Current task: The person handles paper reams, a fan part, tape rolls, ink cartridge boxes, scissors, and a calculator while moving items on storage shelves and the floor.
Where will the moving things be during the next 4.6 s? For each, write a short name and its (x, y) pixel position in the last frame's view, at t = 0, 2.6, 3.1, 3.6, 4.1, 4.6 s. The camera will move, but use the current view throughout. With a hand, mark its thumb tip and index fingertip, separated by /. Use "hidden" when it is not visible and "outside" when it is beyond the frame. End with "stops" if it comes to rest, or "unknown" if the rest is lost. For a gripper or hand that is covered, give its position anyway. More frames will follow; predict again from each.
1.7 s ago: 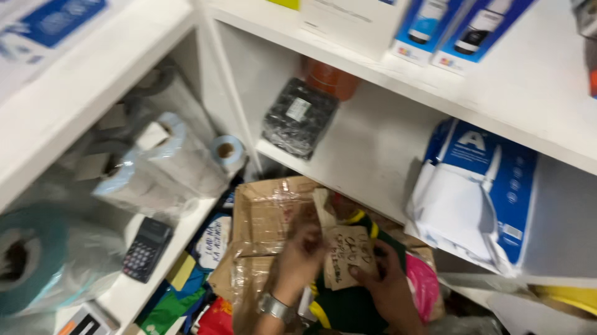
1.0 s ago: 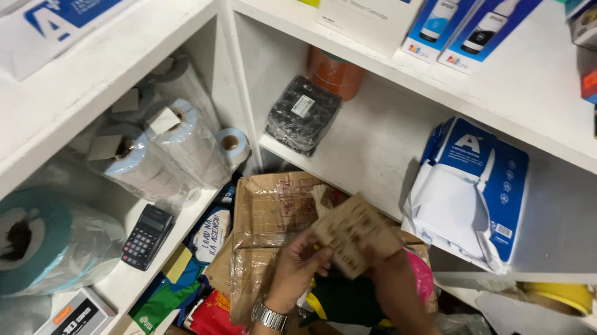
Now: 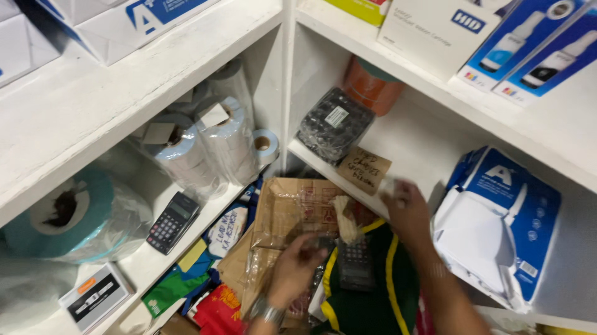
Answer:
black pocket calculator: (173, 222) (173, 222) (189, 206) (295, 246) (384, 211) (339, 202)
green cloth with yellow trim: (368, 290) hidden hidden hidden (382, 240) (382, 240)
left hand: (326, 256)/(319, 240) (314, 236)/(300, 208) (205, 225)/(171, 200) (292, 231)/(284, 223) (377, 240)/(335, 182) (351, 217)/(331, 194)

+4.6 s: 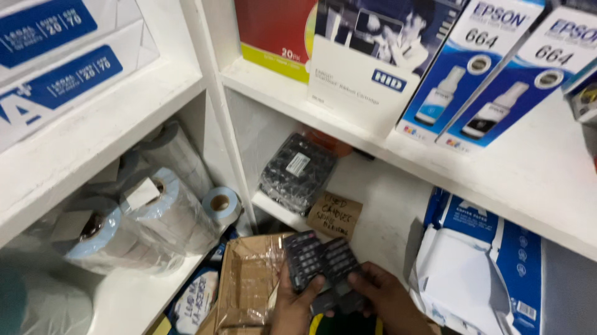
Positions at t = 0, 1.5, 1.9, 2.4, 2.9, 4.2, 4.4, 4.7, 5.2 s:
black pocket calculator: (306, 263) (320, 216) (330, 221) (364, 173) (357, 167) hidden hidden hidden hidden
black pocket calculator: hidden (302, 230) (310, 223) (313, 216) (312, 214) (358, 167) stops
black pocket calculator: (344, 272) (352, 171) (352, 171) hidden hidden hidden hidden hidden hidden
green cloth with yellow trim: (347, 326) (347, 326) (347, 326) (347, 326) (347, 326) (347, 326) (361, 315) outside outside
left hand: (322, 278)/(300, 250) (326, 242)/(315, 220) (328, 240)/(321, 218) (315, 240)/(313, 228) (312, 235)/(314, 221) (307, 278)/(308, 267) outside/(313, 305) outside/(314, 326) outside
right hand: (352, 274)/(348, 279) (336, 242)/(330, 229) (350, 231)/(341, 235) (371, 182)/(370, 182) (360, 177)/(371, 176) (362, 171)/(380, 169) (383, 235)/(384, 222) outside outside

